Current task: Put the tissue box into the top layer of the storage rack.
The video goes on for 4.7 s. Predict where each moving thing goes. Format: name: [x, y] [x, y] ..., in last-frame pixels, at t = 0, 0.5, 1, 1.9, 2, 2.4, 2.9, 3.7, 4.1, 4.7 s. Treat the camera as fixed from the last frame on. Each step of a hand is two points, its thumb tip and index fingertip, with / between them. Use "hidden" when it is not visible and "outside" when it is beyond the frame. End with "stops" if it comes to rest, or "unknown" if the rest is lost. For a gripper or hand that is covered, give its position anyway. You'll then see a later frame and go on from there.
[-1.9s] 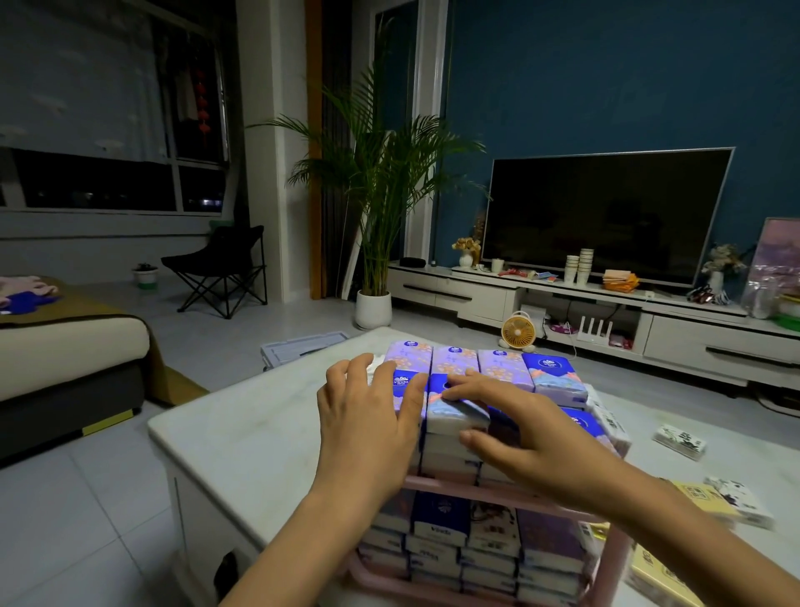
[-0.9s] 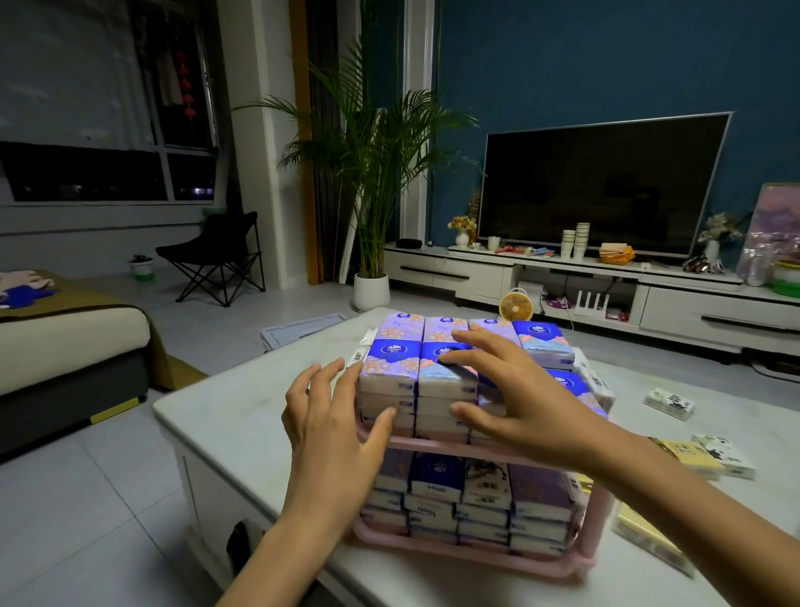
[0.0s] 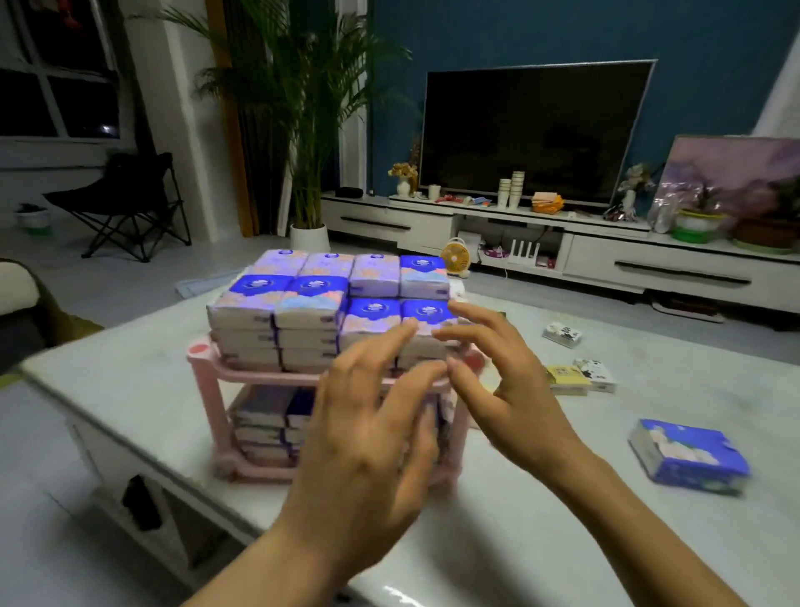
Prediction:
gold tissue pack: hidden [524, 433] [529, 433] [562, 523] [569, 522] [568, 531] [430, 311] [370, 303] stops
gold tissue pack: [468, 433] [468, 433] [541, 397] [594, 457] [596, 454] [598, 465] [610, 318] [440, 292] [434, 297] [429, 304]
left hand: [429, 399]/[440, 349] [589, 483]/[596, 458] [554, 479]/[536, 449] [512, 493]/[539, 423] [537, 469]/[544, 413] [585, 556]/[568, 453] [489, 390]/[468, 236] [355, 273]/[339, 217] [343, 320]/[329, 229] [224, 200]/[240, 233]
right hand: [446, 355]/[428, 335] [613, 440]/[600, 419] [533, 416]/[523, 397] [600, 444]/[549, 439] [574, 429]/[550, 412] [607, 503]/[558, 425] [614, 416]/[570, 276] [440, 316]/[423, 280] [434, 308]/[414, 285] [481, 216]/[465, 218]

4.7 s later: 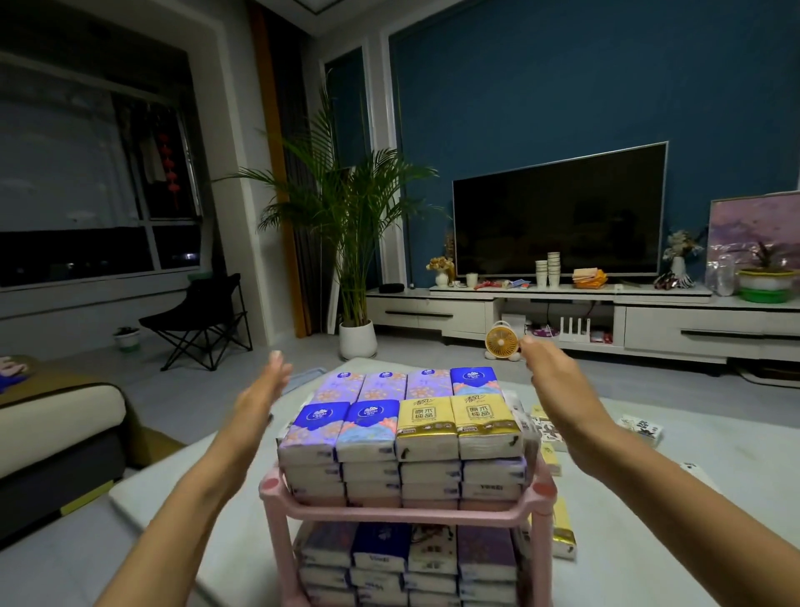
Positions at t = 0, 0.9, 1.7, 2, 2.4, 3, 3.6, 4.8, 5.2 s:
gold tissue pack: [562, 528] [562, 528] [562, 528] [559, 530] [607, 555] [623, 597] outside [328, 372] [337, 380]
gold tissue pack: [649, 492] [649, 492] [649, 492] [649, 492] [635, 486] [650, 557] [679, 589] [375, 374] [378, 374]
left hand: [293, 345]/[302, 364] [257, 383]/[272, 382] outside/[641, 606] outside/[616, 589] outside/[641, 571] outside outside [331, 331]/[345, 340] [335, 359]/[343, 347]
right hand: [523, 334]/[507, 333] [509, 346]/[500, 350] [596, 554]/[588, 500] [552, 559]/[535, 476] [605, 491]/[606, 455] [647, 580]/[635, 540] outside/[637, 536] [372, 377]/[358, 344] [379, 375]/[363, 346]

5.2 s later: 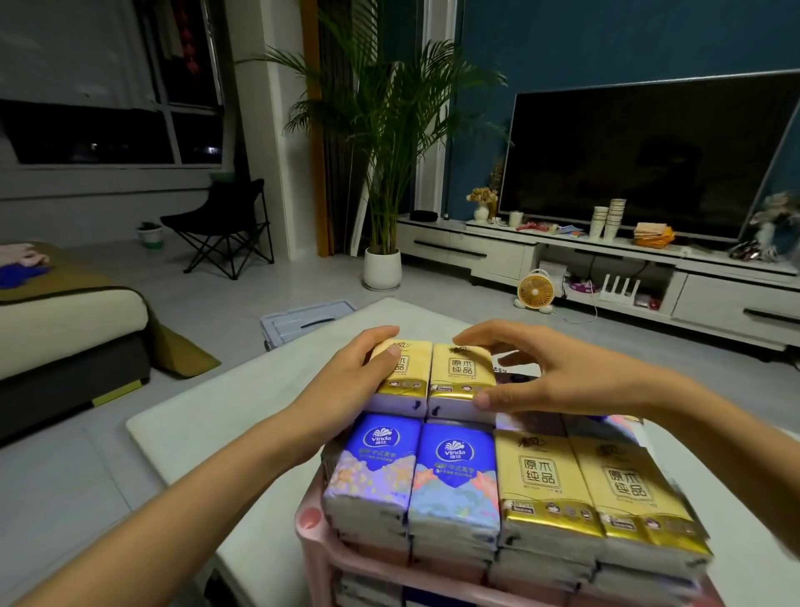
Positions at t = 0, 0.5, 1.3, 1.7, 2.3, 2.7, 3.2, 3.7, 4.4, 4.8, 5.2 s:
gold tissue pack: [614, 471] [614, 471] [614, 471] [614, 471] [612, 440] [590, 320] [543, 315] [569, 346] [525, 391] stops
gold tissue pack: [617, 409] [617, 409] [617, 409] [617, 409] [617, 409] [617, 409] [620, 378] [655, 338] [615, 398] [610, 399] [594, 400]
left hand: [399, 345]/[407, 325] [396, 442]/[407, 348] [458, 457]/[458, 367] [628, 327]/[607, 299] [630, 333]/[603, 333] [598, 324]/[596, 314] [546, 310]/[541, 304] [576, 321]/[570, 317] [523, 323]/[522, 326] [397, 314]/[410, 331] [406, 335]/[412, 332]
right hand: [477, 401]/[447, 343] [482, 580]/[425, 394] [607, 407]/[559, 337] [674, 411]/[668, 397] [606, 466]/[591, 418] [618, 345]/[629, 288] [608, 386]/[622, 362] [628, 351]/[624, 289] [597, 352]/[600, 360] [584, 355]/[580, 356] [560, 359]/[552, 354]

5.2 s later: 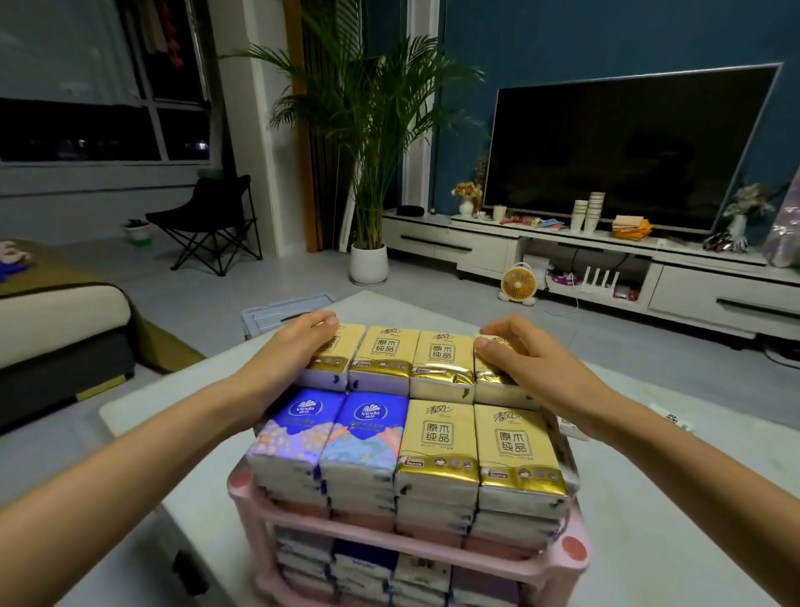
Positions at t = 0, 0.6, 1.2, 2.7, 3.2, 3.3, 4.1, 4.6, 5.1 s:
white floral tissue pack: hidden hidden hidden [336, 300] [298, 369] [301, 386] [347, 415] [344, 407] [344, 406]
white tissue pack with blue figure: hidden hidden hidden [460, 299] [395, 342] [383, 380] [378, 425] [375, 410] [373, 409]
left hand: [339, 317]/[349, 315] [326, 297]/[342, 314] [354, 259]/[366, 281] [349, 302]/[333, 281] [287, 375]/[274, 310] [285, 390]/[262, 335] [292, 439]/[295, 381] [294, 430]/[292, 379] [294, 442]/[295, 381]
right hand: [474, 336]/[472, 332] [504, 312]/[491, 306] [522, 316]/[511, 324] [445, 303]/[447, 265] [350, 362]/[371, 304] [319, 398]/[362, 353] [328, 444]/[331, 399] [333, 435]/[326, 409] [325, 440]/[327, 403]

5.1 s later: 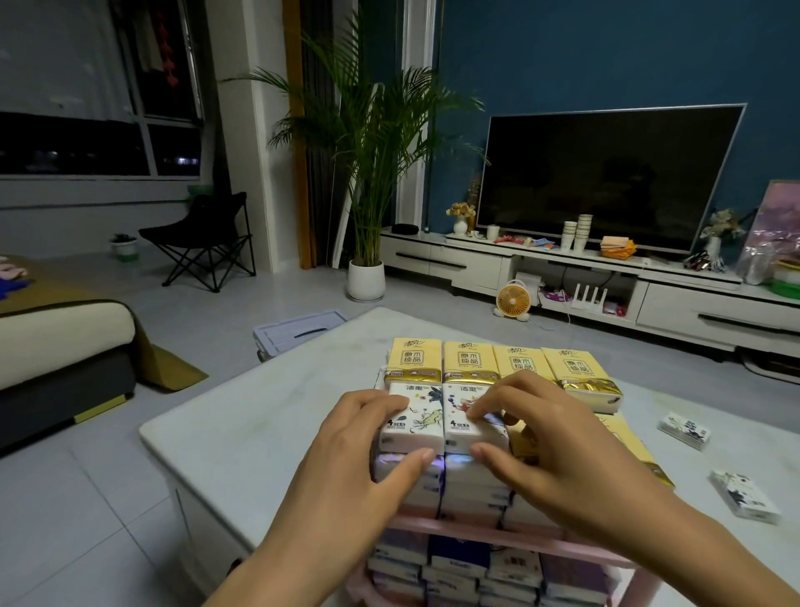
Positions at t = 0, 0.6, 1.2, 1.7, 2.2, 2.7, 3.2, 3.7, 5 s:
white floral tissue pack: [414, 417] [370, 383] [370, 383] [370, 383] [370, 383] [370, 383] [370, 383] [370, 383] [388, 397]
white floral tissue pack: [745, 494] [754, 496] [762, 498] [686, 548] [688, 582] outside outside [583, 445] [545, 427]
white tissue pack with blue figure: hidden hidden [601, 483] [601, 483] [590, 472] [725, 555] outside [694, 453] [612, 433]
left hand: [432, 445]/[420, 391] outside [718, 595]/[724, 582] [738, 583]/[677, 517] outside/[692, 600] outside outside [656, 493]/[601, 381] [402, 403]/[412, 395]
right hand: [464, 442]/[454, 410] [747, 479]/[729, 464] [731, 517]/[739, 483] [695, 557]/[674, 524] [581, 471]/[568, 447] [741, 557]/[709, 527] outside [708, 438]/[736, 437] [627, 446]/[637, 446]

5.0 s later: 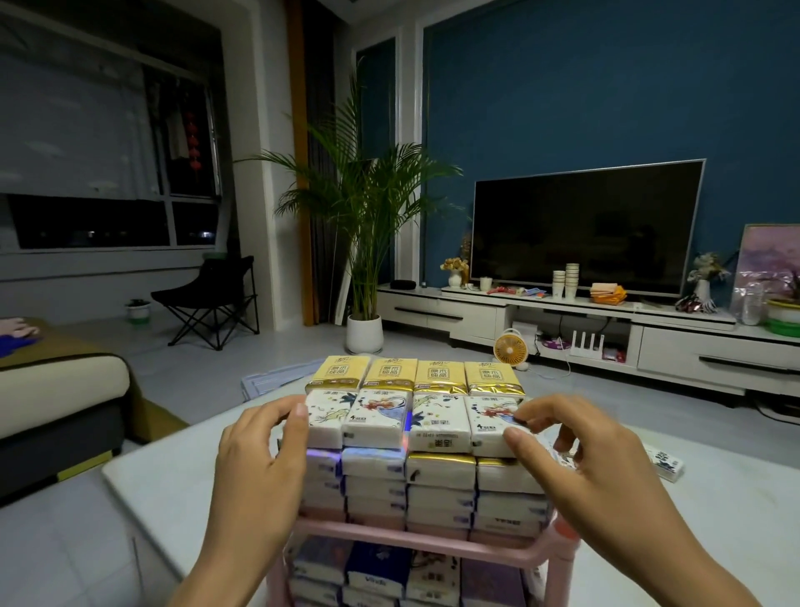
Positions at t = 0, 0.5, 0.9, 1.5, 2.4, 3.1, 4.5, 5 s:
white tissue pack with brown figure: [549, 456] [549, 456] [549, 456] [549, 456] hidden outside [371, 341] [357, 377]
white tissue pack with brown figure: [572, 462] [572, 462] [572, 462] [572, 462] [569, 506] outside [504, 347] [401, 366]
left hand: [299, 398]/[314, 393] [313, 403]/[319, 387] [326, 403]/[323, 375] outside/[681, 567] [638, 596]/[614, 544] outside/[686, 605] [405, 375]/[402, 292] [356, 379]/[373, 324]
right hand: [498, 429]/[508, 429] [503, 440]/[504, 430] [505, 427]/[515, 427] [690, 580]/[681, 574] [560, 504]/[562, 480] outside [508, 378]/[492, 315] [390, 371]/[386, 335]

